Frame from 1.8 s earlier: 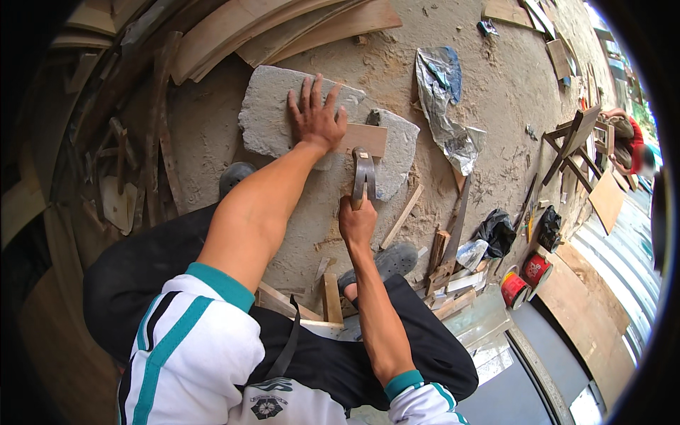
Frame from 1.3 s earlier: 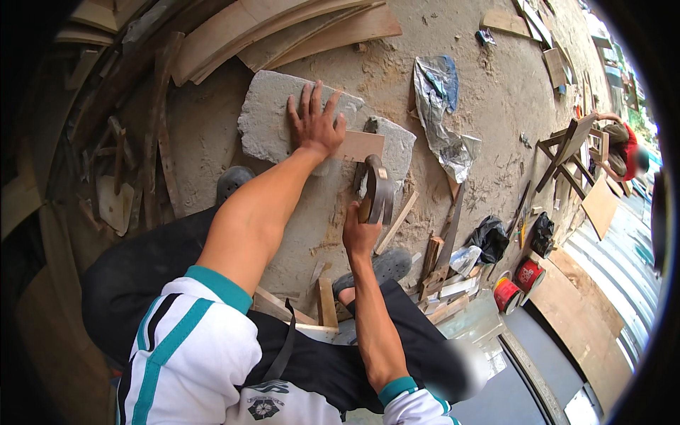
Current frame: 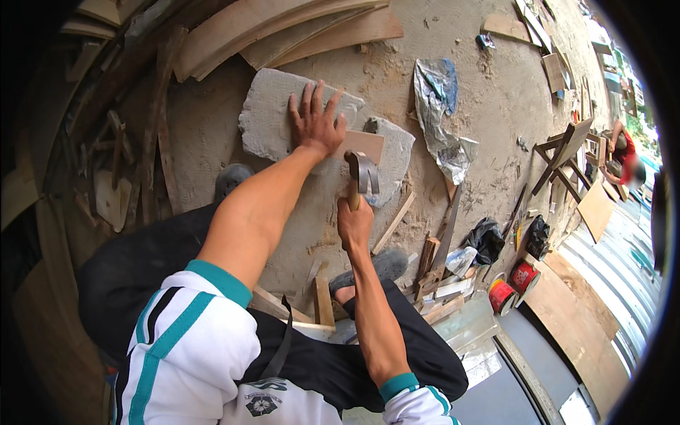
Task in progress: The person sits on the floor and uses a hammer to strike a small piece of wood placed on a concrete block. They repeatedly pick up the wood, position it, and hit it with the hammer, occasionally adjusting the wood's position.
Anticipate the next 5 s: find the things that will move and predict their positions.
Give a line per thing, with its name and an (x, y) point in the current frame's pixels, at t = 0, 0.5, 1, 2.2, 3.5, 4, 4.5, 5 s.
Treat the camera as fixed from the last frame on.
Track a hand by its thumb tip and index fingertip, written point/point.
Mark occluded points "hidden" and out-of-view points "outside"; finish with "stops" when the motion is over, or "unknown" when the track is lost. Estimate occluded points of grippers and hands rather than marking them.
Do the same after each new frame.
claw hammer with wooden handle: (357, 187) (367, 188) (383, 169) (383, 174) (360, 207) (366, 192) (359, 194) (389, 285)
right hand: (344, 197)/(347, 204) (347, 197)/(349, 207) (374, 181)/(383, 192) (376, 187)/(386, 195) (342, 197)/(343, 204) (347, 198)/(348, 205) (343, 200)/(347, 202) (371, 295)/(374, 306)

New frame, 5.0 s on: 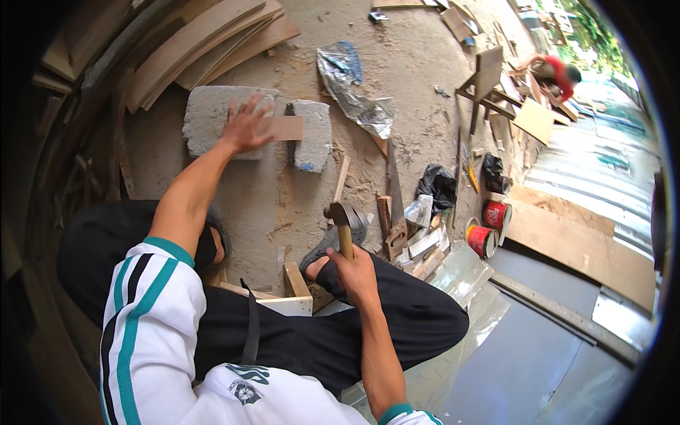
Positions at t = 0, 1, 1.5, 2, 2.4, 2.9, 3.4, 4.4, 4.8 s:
claw hammer with wooden handle: (344, 234) (321, 235) (281, 170) (274, 141) (273, 134) (261, 138) (263, 141) (273, 164) (284, 189)
small rectangular wood piece: (278, 129) (259, 149) (253, 137) (254, 142) (258, 139) (255, 140) (256, 138) (254, 137) (251, 132)
left hand: (268, 130)/(270, 107) (252, 163)/(246, 136) (245, 143)/(239, 124) (245, 121)/(242, 119) (246, 120)/(246, 116) (242, 121)/(243, 113) (238, 118)/(234, 103) (234, 109)/(225, 108) (271, 154)/(268, 165)
right hand: (330, 249)/(338, 260) (307, 254)/(312, 262) (289, 186)/(295, 188) (274, 139)/(282, 141) (272, 129)/(280, 136) (265, 149)/(276, 146) (268, 150)/(276, 154) (289, 195)/(284, 169) (300, 223)/(295, 196)

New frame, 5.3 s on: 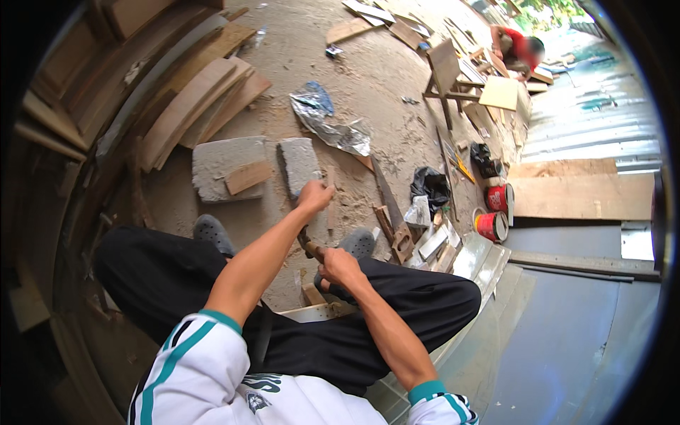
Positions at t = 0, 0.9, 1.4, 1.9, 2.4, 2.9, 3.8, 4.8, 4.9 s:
claw hammer with wooden handle: (316, 252) (269, 192) (258, 173) (256, 165) (247, 173) (253, 176) (253, 182) (252, 188) (252, 178)
left hand: (332, 189)/(329, 194) (241, 188)/(231, 169) (246, 191)/(240, 172) (244, 193)/(238, 173) (242, 191)/(240, 171) (231, 193)/(235, 173) (227, 156)/(229, 151) (234, 172)/(230, 169) (235, 167)/(233, 164)
right hand: (326, 266)/(321, 257) (277, 198)/(284, 199) (255, 161)/(268, 164) (255, 150)/(266, 154) (252, 170)/(259, 166) (246, 167)/(251, 165) (243, 167)/(245, 166) (238, 207)/(245, 204) (242, 195)/(248, 194)

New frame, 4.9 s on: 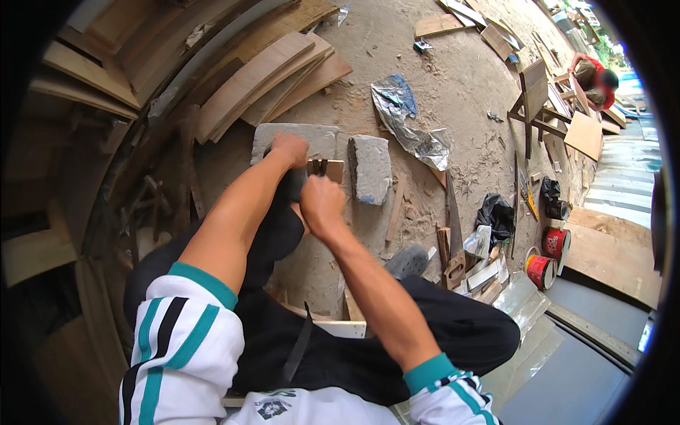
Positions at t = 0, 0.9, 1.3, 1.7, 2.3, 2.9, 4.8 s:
claw hammer with wooden handle: (318, 175) (309, 166) (309, 159) (313, 159) (313, 176) (314, 183) (317, 195)
small rectangular wood piece: (322, 170) (304, 165) (309, 167) (316, 171) (313, 174) (317, 179) (317, 179)
left hand: (301, 155)/(299, 151) (291, 148)/(278, 136) (287, 150)/(275, 138) (287, 150)/(274, 137) (299, 143)/(285, 131) (297, 193)/(300, 186) (334, 199)/(328, 194)
right hand: (304, 193)/(311, 192) (317, 177)/(321, 178) (298, 165)/(309, 169) (301, 171)/(316, 185) (308, 165)/(326, 174) (323, 182)/(327, 178) (279, 183)/(296, 151)

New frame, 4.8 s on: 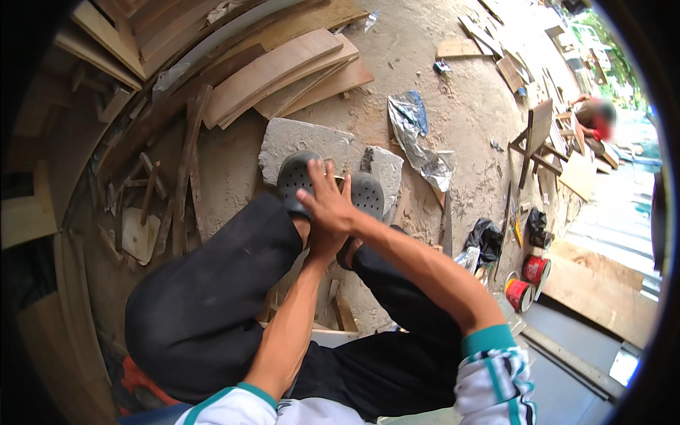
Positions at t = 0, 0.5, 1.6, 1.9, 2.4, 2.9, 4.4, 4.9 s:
claw hammer with wooden handle: (331, 202) (339, 202) (358, 271) (382, 274) (427, 287) (409, 263) (334, 183) (337, 174)
small rectangular wood piece: (335, 185) (335, 185) (335, 185) (335, 185) (335, 185) (335, 185) (316, 186) (319, 180)
left hand: (348, 208)/(342, 202) (352, 206)/(347, 197) (373, 289)/(373, 286) (385, 315)/(391, 310) (386, 241)/(386, 241) (298, 180)/(296, 180) (322, 197)/(310, 157) (325, 195)/(310, 157)
right hand: (297, 184)/(316, 153) (313, 151)/(339, 126) (371, 255)/(356, 272) (378, 280)/(373, 277) (426, 310)/(436, 287) (410, 283)/(415, 273) (334, 167)/(343, 168) (332, 156)/(341, 153)

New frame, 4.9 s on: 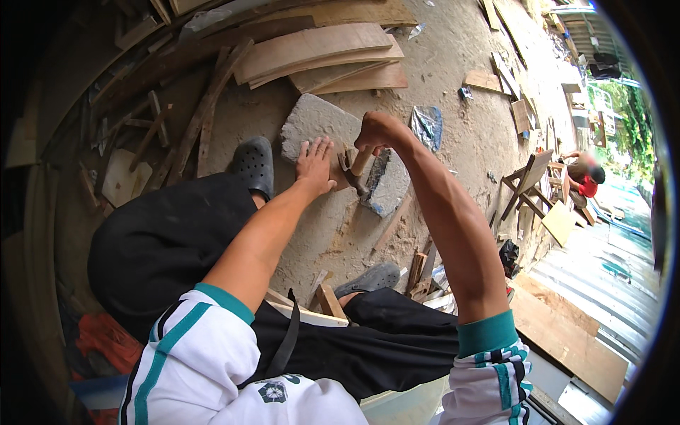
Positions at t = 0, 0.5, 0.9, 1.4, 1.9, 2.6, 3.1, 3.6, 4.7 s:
claw hammer with wooden handle: (360, 167) (355, 170) (357, 170) (351, 162) (355, 173) (421, 229) (462, 308) (455, 329) (461, 311)
left hand: (334, 183)/(329, 142) (332, 182)/(330, 139) (303, 139)/(315, 125) (349, 148)/(351, 153) (366, 176)/(367, 189) (352, 199)/(359, 221) (447, 263)/(443, 262) (473, 290)/(472, 279) (447, 241)/(436, 226)
right hand: (361, 149)/(369, 148) (363, 169)/(371, 165) (360, 161)/(359, 157) (354, 152)/(358, 155) (369, 178)/(369, 191) (472, 238)/(462, 257) (518, 342)/(500, 352) (482, 318)/(477, 317) (462, 309)/(459, 302)

